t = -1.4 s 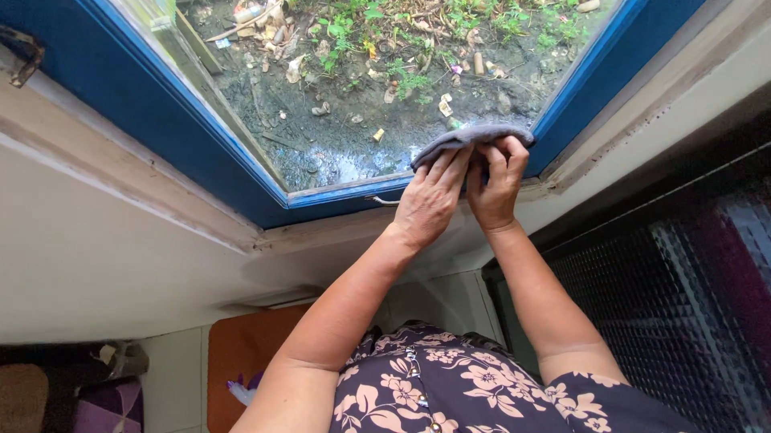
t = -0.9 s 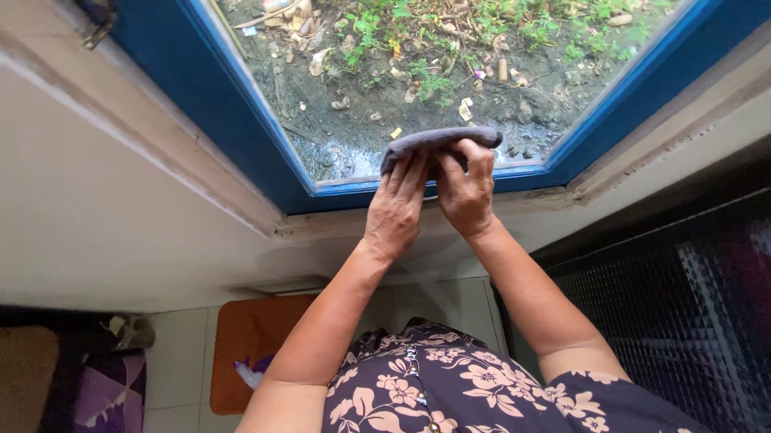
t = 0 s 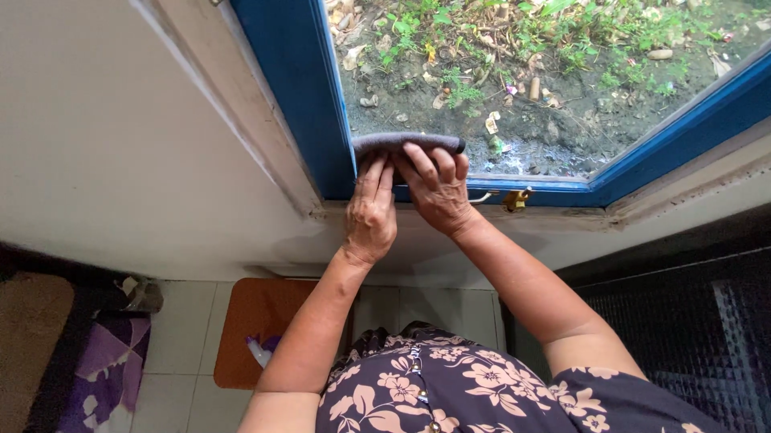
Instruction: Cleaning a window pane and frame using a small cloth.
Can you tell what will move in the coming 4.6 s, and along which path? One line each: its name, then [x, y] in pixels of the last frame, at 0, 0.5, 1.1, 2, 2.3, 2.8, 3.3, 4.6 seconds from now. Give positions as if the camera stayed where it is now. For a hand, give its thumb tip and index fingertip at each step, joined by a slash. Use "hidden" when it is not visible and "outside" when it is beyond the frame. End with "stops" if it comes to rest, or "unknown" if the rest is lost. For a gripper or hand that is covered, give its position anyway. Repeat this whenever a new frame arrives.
folded gray cloth: [406, 146] [407, 95] [407, 151] [408, 154] [410, 131] [413, 141] [410, 133] [412, 68]
left hand: [384, 194]/[388, 161] [373, 151]/[377, 109] [383, 202]/[387, 166] [384, 199]/[386, 167] [384, 182]/[385, 148] [386, 188]/[386, 155] [385, 186]/[380, 145] [383, 157]/[360, 110]
right hand: [410, 174]/[397, 153] [413, 118]/[397, 88] [409, 182]/[395, 165] [410, 187]/[395, 172] [412, 159]/[395, 143] [416, 173]/[398, 155] [403, 170]/[394, 143] [399, 110]/[379, 75]

